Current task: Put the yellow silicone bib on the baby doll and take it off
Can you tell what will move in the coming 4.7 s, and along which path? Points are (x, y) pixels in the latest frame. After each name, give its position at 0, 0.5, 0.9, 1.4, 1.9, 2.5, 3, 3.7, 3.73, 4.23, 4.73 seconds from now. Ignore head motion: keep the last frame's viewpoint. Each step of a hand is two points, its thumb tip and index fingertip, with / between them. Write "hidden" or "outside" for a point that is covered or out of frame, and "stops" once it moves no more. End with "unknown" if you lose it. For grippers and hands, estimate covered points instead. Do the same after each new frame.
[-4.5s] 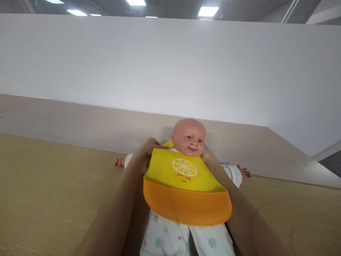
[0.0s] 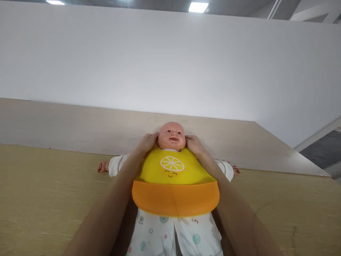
yellow silicone bib with orange pocket: (174, 180) (173, 177) (171, 174) (171, 167) (172, 173) (170, 174) stops
left hand: (160, 133)/(159, 142) (157, 134)/(158, 140) (154, 150)/(152, 151) (154, 153)/(155, 151) (148, 184)/(149, 170) (144, 203)/(153, 187) (119, 173)/(127, 163) (132, 249)/(140, 217) (134, 246)/(140, 215) (131, 233)/(140, 229) (123, 233)/(129, 215)
right hand: (185, 142)/(178, 143) (186, 143)/(182, 146) (192, 153)/(190, 151) (191, 158)/(188, 151) (211, 173)/(205, 163) (206, 200)/(201, 180) (218, 179)/(215, 167) (217, 250)/(204, 213) (215, 252)/(202, 215) (209, 234)/(201, 213) (217, 242)/(206, 216)

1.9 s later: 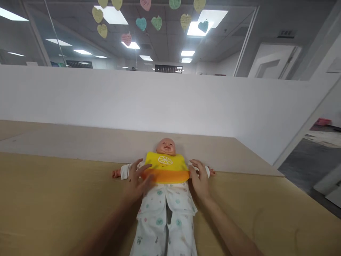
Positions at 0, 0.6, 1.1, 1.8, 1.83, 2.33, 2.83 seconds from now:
left hand: (151, 174)/(151, 167) (148, 186)/(154, 176) (129, 173)/(135, 166) (139, 220)/(145, 200) (141, 218)/(145, 200) (139, 209)/(144, 209) (134, 207)/(137, 199)
right hand: (191, 167)/(188, 163) (188, 186)/(185, 173) (200, 178)/(198, 169) (196, 219)/(188, 196) (194, 220)/(187, 198) (191, 210)/(186, 196) (196, 215)/(190, 200)

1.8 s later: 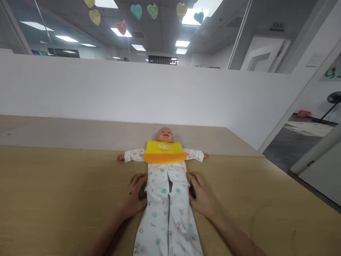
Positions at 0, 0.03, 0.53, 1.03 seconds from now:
left hand: (145, 194)/(149, 180) (146, 193)/(149, 179) (144, 186)/(149, 186) (140, 185)/(142, 179)
right hand: (193, 191)/(186, 175) (191, 191)/(185, 176) (189, 185)/(184, 175) (193, 188)/(187, 177)

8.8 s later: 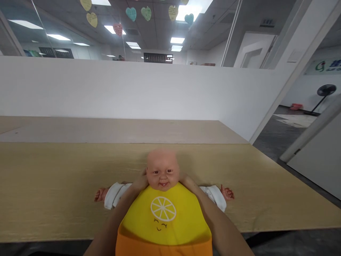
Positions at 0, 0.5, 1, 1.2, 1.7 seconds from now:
left hand: (159, 176)/(158, 172) (162, 179)/(159, 174) (158, 173)/(161, 175) (153, 169)/(156, 168) (152, 175)/(157, 173)

